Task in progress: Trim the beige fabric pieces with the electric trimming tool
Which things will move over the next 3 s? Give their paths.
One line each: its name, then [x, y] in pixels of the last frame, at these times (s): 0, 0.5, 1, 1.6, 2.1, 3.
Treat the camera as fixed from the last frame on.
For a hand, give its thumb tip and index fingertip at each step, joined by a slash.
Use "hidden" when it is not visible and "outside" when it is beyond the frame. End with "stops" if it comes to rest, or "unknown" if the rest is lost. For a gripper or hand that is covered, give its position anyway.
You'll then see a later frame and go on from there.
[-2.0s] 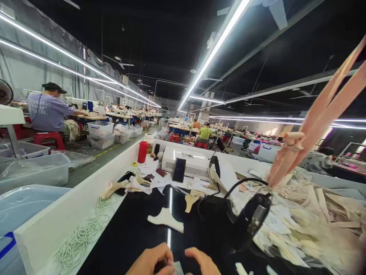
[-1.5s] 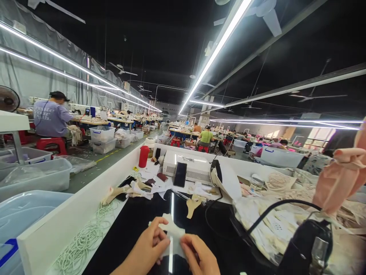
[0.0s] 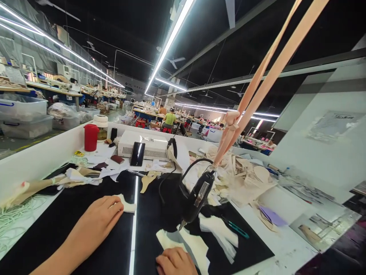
thin beige fabric piece: [182, 243] [192, 245] [202, 247] [200, 246] [199, 248] [199, 250]
left hand: [121, 210]/[123, 211] [155, 247]/[161, 257] [177, 267]/outside [183, 273]/outside outside/[197, 261] outside/[191, 262]

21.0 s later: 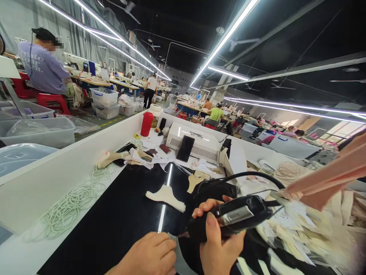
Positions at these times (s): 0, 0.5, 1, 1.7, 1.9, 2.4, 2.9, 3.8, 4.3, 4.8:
black electric trimming tool: [229, 218] [238, 218] [232, 219] [227, 213] [223, 212] [219, 209] [256, 236] [285, 269] [284, 267] [283, 265]
thin beige fabric piece: [180, 259] [180, 259] [180, 259] [181, 261] [181, 261] [179, 258] [180, 258] [181, 258] [176, 249] [180, 256]
left hand: [179, 262]/[172, 262] [178, 261]/[171, 260] [179, 263]/[172, 261] [179, 268]/[172, 257] [179, 266]/[171, 255] [178, 263]/[171, 256] outside/[179, 258] outside/[181, 258] [178, 265]/[178, 255] outside/[178, 260]
right hand: [209, 209]/[225, 201] [218, 208]/[231, 201] [210, 207]/[224, 202] [207, 204]/[219, 200] [204, 204]/[216, 200] [197, 201]/[209, 198] [233, 223]/[243, 216] [253, 251]/[261, 240] unknown

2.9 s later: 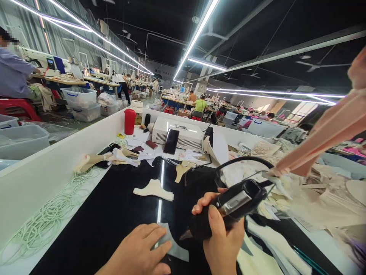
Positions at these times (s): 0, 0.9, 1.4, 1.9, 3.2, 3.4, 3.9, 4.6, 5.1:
black electric trimming tool: [229, 208] [251, 229] [251, 227] [251, 226] [202, 214] [190, 209] [179, 206] [179, 213] [210, 210]
thin beige fabric piece: [170, 243] [171, 243] [166, 237] [171, 242] [156, 241] [155, 245] [150, 245] [145, 248] [158, 254]
left hand: [174, 268]/[170, 243] [173, 263]/[172, 243] [168, 249]/[169, 241] [174, 264]/[170, 245] [137, 240]/[144, 234] [131, 257]/[137, 244] [132, 254]/[139, 243] [126, 240]/[137, 240] [124, 257]/[138, 268]
right hand: [210, 201]/[219, 194] [227, 221]/[234, 211] unknown

